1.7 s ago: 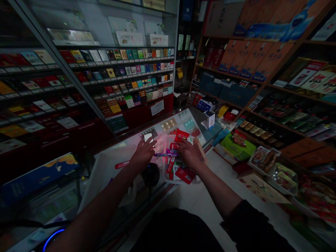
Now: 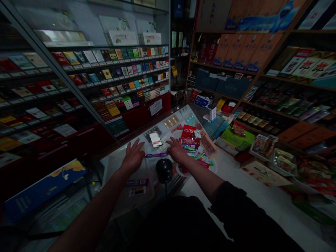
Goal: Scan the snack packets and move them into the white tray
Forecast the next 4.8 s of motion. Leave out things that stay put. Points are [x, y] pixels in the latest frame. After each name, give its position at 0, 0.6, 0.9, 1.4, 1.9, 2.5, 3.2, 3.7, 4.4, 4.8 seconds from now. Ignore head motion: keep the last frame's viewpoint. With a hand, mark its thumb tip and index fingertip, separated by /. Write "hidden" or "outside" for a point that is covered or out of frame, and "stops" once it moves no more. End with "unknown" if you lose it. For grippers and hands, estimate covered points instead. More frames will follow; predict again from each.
purple candy stick: [156, 155] [143, 159] [136, 165] [134, 175] stops
green gum pack: hidden hidden hidden hidden hidden hidden [196, 152] [195, 152] [187, 144] [176, 145]
left hand: [141, 157]/[143, 158] [129, 161]/[131, 163] [121, 167]/[122, 168] [125, 167]/[126, 168] [147, 161]/[148, 159] [180, 154]/[180, 152] [197, 160]/[195, 159] [198, 158]/[193, 157] [190, 153]/[184, 146] [179, 153]/[172, 148]
right hand: [169, 152]/[167, 153] [157, 156]/[154, 156] [149, 160]/[147, 161] [145, 166]/[145, 164] [158, 161]/[159, 158] [196, 152]/[193, 151] [206, 153]/[202, 151] [201, 154]/[200, 150] [193, 153]/[191, 144] [180, 156]/[180, 145]

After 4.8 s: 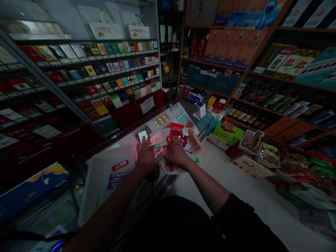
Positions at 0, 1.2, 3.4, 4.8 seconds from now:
green gum pack: [161, 144] [148, 152] hidden [120, 172]
green gum pack: hidden [175, 153] [175, 153] [177, 145]
left hand: [163, 153]/[157, 147] [144, 156]/[142, 155] [141, 157]/[140, 152] [175, 148]/[173, 143]
right hand: [164, 155]/[165, 144] [144, 169]/[152, 153] [139, 173]/[145, 155] [180, 151]/[179, 144]

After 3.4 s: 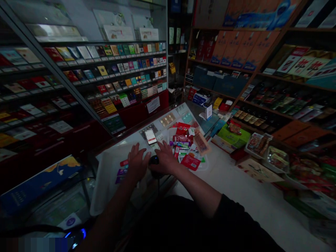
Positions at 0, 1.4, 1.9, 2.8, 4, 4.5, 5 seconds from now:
green gum pack: [183, 150] [184, 144] [185, 142] [164, 146] [152, 148] stops
left hand: [150, 153]/[149, 149] [182, 147]/[179, 142] [180, 140]/[179, 141] [156, 146]/[157, 146] [143, 150]/[148, 150] unknown
right hand: [148, 168]/[153, 152] [187, 150]/[185, 143] [192, 144]/[190, 143] [170, 146]/[171, 146] [160, 148]/[158, 149] [160, 148]/[157, 150] unknown

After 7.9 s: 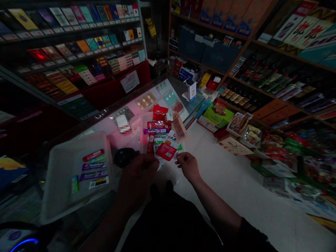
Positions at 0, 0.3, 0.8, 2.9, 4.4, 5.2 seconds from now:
red and white snack packet: [167, 149] [168, 149] [164, 158] [141, 134] [117, 138] [86, 167]
left hand: [154, 161]/[152, 159] [163, 157]/[161, 158] unknown
right hand: [177, 156]/[178, 157] [173, 150]/[180, 152] [170, 161]/[177, 162] [157, 137]/[157, 140] [135, 137]/[135, 139] [96, 155]/[103, 152]

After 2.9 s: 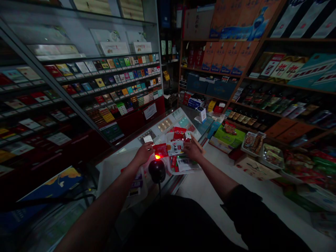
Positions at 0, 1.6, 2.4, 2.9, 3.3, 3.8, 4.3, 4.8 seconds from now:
red and white snack packet: [168, 148] [149, 152] [125, 176] stops
red candy stick: [175, 164] [175, 164] [175, 164] [175, 164] [175, 164] [175, 164] [178, 157] [181, 156]
right hand: [182, 150]/[183, 152] [165, 150]/[165, 152] [139, 162]/[143, 161] [157, 153]/[159, 152] [176, 151]/[172, 148] [179, 151]/[175, 150] [185, 151]/[183, 151] [189, 152]/[188, 152]

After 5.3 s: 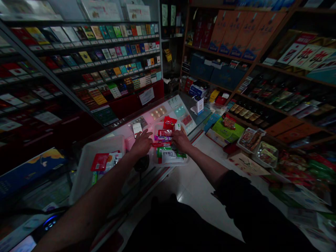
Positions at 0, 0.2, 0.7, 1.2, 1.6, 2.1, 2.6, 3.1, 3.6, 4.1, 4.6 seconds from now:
red candy stick: [162, 145] [157, 144] [143, 145] [136, 147] [134, 147] [120, 148] [107, 155] [102, 171] [102, 171] hidden hidden
left hand: [151, 144]/[153, 146] [145, 143]/[148, 145] [132, 144]/[134, 146] [124, 146]/[127, 147] [121, 146]/[124, 147] [106, 148]/[110, 148] [95, 156]/[98, 156] [92, 161]/[96, 162] [110, 153]/[113, 150] [132, 143]/[134, 142] [147, 140]/[149, 138]
right hand: [173, 141]/[172, 143] [168, 141]/[166, 141] [156, 143]/[155, 142] [148, 144]/[148, 143] [146, 144]/[145, 143] [131, 144]/[131, 145] [119, 153]/[119, 152] [112, 161]/[113, 159] [125, 151]/[125, 150] [147, 143]/[148, 142] [170, 139]/[169, 135]

